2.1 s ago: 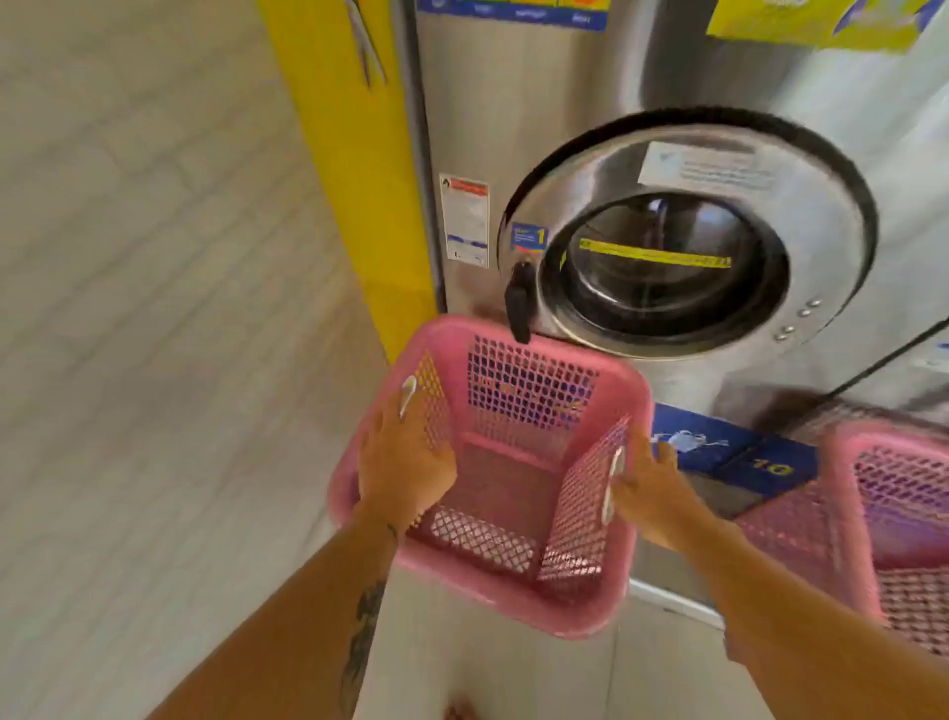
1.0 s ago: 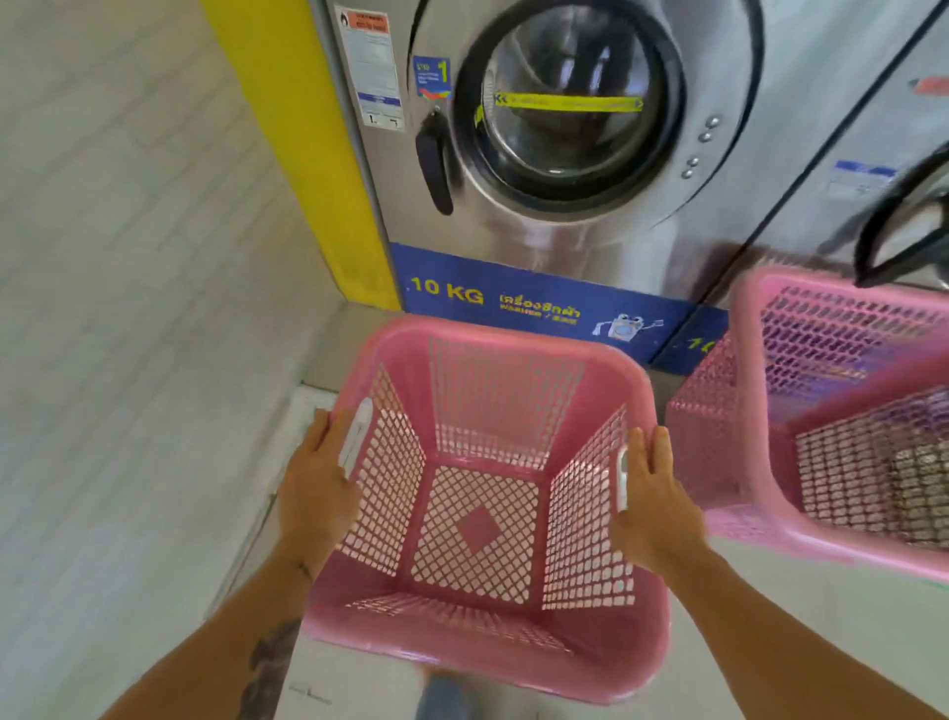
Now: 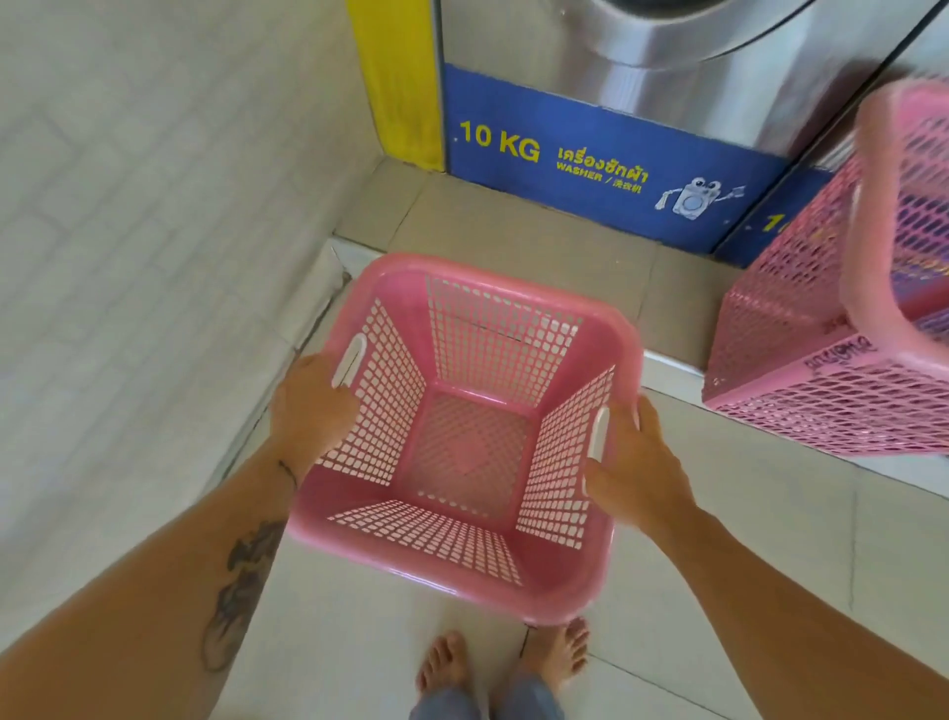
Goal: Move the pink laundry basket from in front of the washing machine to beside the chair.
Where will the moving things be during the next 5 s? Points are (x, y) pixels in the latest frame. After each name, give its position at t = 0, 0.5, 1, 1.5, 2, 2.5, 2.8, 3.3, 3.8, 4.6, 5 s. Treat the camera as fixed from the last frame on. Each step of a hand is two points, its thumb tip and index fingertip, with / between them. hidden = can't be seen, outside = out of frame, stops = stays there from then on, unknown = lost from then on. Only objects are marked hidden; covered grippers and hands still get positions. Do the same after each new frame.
pink laundry basket: (467, 442) (452, 404) stops
pink laundry basket: (845, 290) (845, 290) (893, 309) (855, 342) (854, 388) (807, 514) (781, 508) (767, 472) stops
left hand: (338, 387)/(348, 355) (723, 218)/(749, 194) outside (846, 240)/(878, 171) (835, 296)/(879, 224) (755, 409)/(800, 328) (700, 462)/(736, 377) (859, 413)/(868, 374) outside outside outside
right hand: (591, 458)/(617, 387) outside outside outside outside outside outside outside outside outside outside

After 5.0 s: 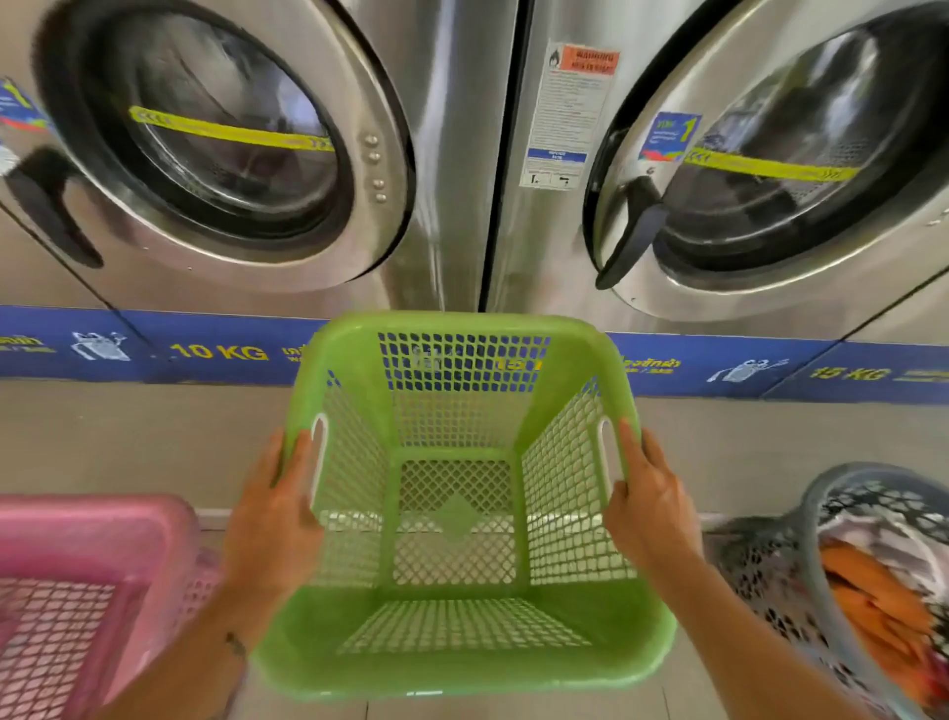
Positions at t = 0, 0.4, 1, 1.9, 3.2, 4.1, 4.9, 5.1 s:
green laundry basket: (463, 505) (419, 665) outside outside outside hidden hidden hidden
left hand: (288, 525)/(304, 441) (194, 701)/(208, 595) outside/(217, 677) outside unknown
right hand: (625, 506)/(615, 428) (614, 681)/(601, 575) outside/(563, 666) outside unknown

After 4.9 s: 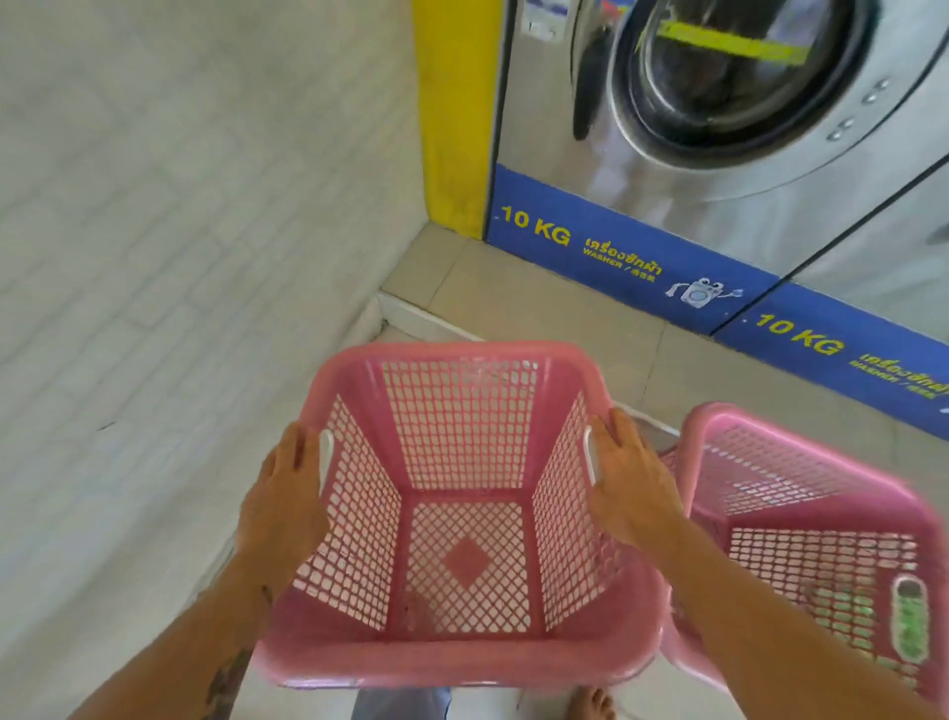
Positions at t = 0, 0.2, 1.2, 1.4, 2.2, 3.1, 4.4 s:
pink laundry basket: (466, 520) (468, 570) hidden hidden hidden hidden hidden
left hand: (319, 505)/(313, 431) (272, 627)/(239, 534) unknown
right hand: (604, 487)/(593, 412) (630, 501)/(605, 420) unknown

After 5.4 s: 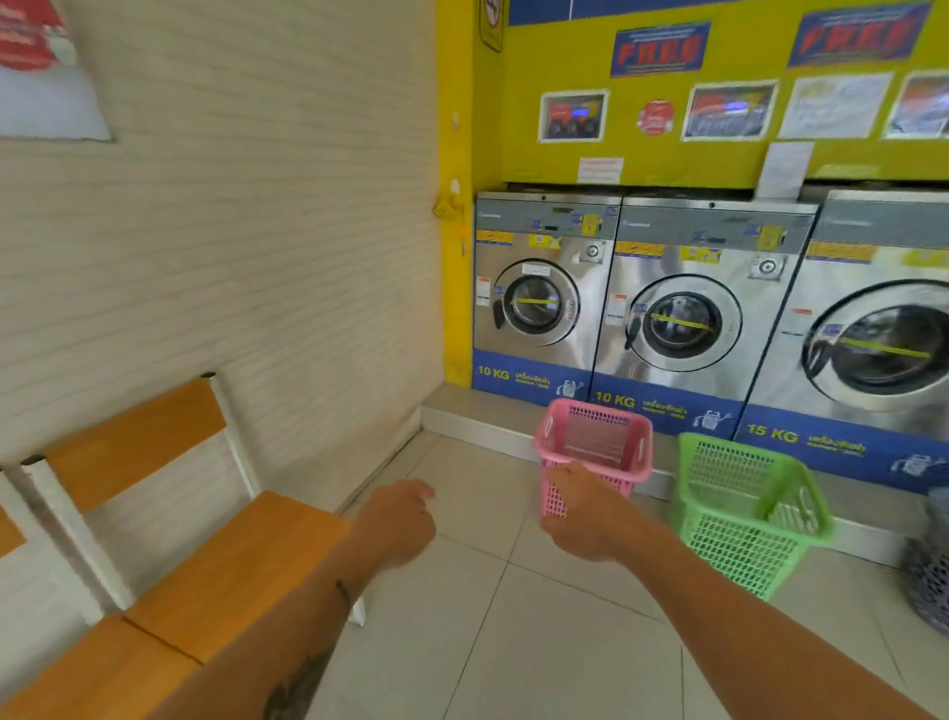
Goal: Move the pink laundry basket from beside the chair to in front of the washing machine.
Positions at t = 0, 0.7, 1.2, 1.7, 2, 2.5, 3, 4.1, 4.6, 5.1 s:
pink laundry basket: (596, 453) (596, 453) (596, 453) (596, 453) (596, 453) (596, 440) (590, 407) (333, 716) outside outside
left hand: (415, 510)/(434, 495) (554, 363)/(556, 361) (583, 372)/(583, 367) (569, 405)/(568, 391) (558, 425)/(560, 403) (559, 408)/(556, 390) (551, 373)/(545, 354) outside unknown
right hand: (538, 517)/(543, 477) (632, 384)/(632, 377) (655, 382)/(661, 370) (645, 414)/(648, 402) (641, 441)/(644, 425) (643, 424)/(645, 404) (641, 378)/(633, 359) (353, 540)/(303, 526) outside outside

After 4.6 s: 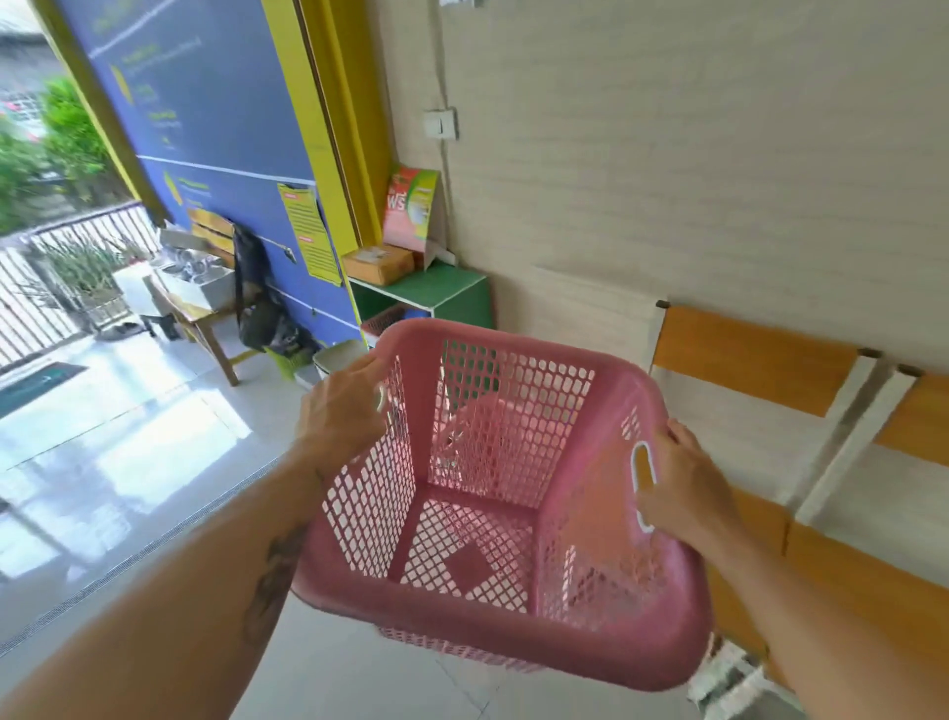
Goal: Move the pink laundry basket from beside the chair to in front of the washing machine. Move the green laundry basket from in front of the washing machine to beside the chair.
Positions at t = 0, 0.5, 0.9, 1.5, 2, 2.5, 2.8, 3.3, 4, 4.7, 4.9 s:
pink laundry basket: (501, 505) (453, 381) (472, 375) (492, 443) (509, 472) stops
left hand: (371, 407)/(407, 334) (387, 318)/(401, 283) (416, 324)/(430, 302) (441, 412)/(459, 384) (454, 397)/(466, 399) (543, 354)/(564, 357) (645, 418)/(679, 431) outside unknown
right hand: (650, 487)/(651, 439) (565, 386)/(571, 345) (560, 400)/(571, 362) (544, 465)/(572, 425) (539, 443)/(560, 427) (595, 408)/(632, 406) (707, 537)/(792, 551) unknown

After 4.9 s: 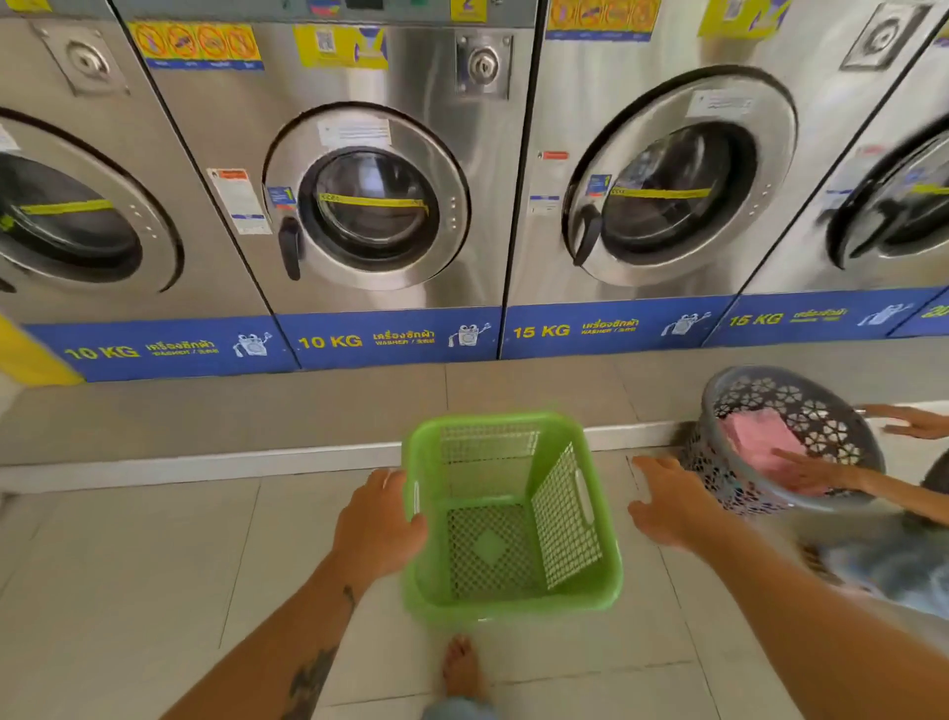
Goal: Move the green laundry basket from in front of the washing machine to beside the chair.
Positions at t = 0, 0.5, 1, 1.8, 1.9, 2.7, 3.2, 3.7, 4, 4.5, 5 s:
green laundry basket: (507, 520) (504, 528) (511, 534) outside outside hidden hidden hidden hidden hidden hidden
left hand: (420, 506)/(403, 461) (426, 523)/(410, 473) (408, 518)/(401, 463) outside outside unknown
right hand: (628, 500)/(633, 454) (577, 513)/(579, 465) (601, 507)/(588, 452) (501, 591)/(435, 513) (437, 690)/(353, 606) unknown

